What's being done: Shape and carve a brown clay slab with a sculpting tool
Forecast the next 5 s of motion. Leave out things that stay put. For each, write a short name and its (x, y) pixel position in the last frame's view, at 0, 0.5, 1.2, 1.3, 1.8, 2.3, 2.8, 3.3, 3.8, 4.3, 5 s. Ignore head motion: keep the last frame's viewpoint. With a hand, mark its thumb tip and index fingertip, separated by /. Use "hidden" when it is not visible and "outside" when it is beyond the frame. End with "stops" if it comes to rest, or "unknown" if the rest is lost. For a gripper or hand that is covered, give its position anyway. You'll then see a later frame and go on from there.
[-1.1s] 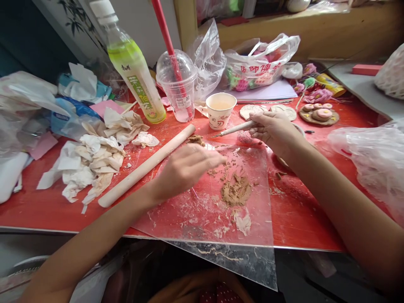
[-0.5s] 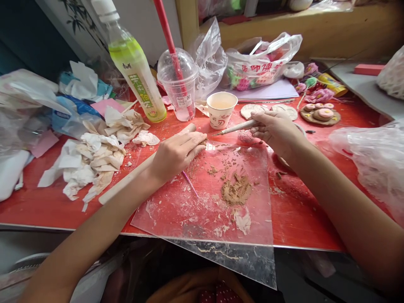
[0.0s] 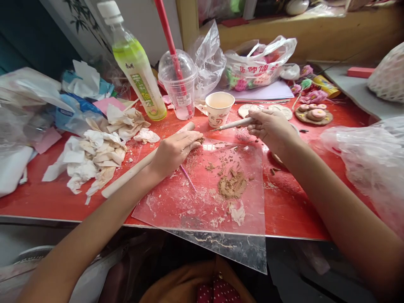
grey sculpting tool: (241, 123) (248, 119) (251, 117) (253, 121) (273, 141) (287, 145) (287, 153) (289, 159) (295, 159) (301, 160) (293, 164)
clear plastic sheet: (207, 198) (210, 193) (219, 183) stops
brown clay slab: (232, 184) (232, 184) (240, 167) stops
left hand: (199, 145)/(204, 136) (207, 259)/(231, 213) (245, 236)/(240, 185) (243, 232)/(241, 182) (229, 158)/(240, 148) (224, 165)/(240, 157) (226, 159)/(237, 150) (225, 161)/(238, 153) (226, 160)/(236, 149) (226, 160)/(235, 150) (226, 159)/(238, 151)
right hand: (250, 113)/(247, 117) (253, 111)/(253, 114) (267, 88)/(263, 106) (257, 103)/(257, 112) (268, 134)/(272, 141) (279, 142)/(275, 152) (279, 151)/(284, 163) (275, 156)/(283, 171) unknown

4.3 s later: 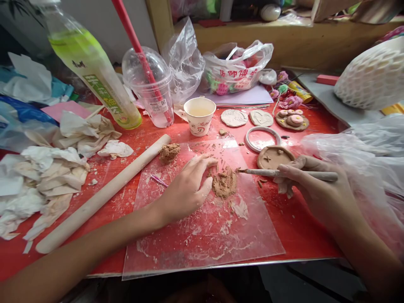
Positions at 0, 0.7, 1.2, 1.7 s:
grey sculpting tool: (288, 174) (281, 179) (288, 183) (296, 184)
right hand: (282, 169)/(290, 177) (272, 179)/(281, 184) (277, 172)/(294, 189) (282, 174)/(302, 189)

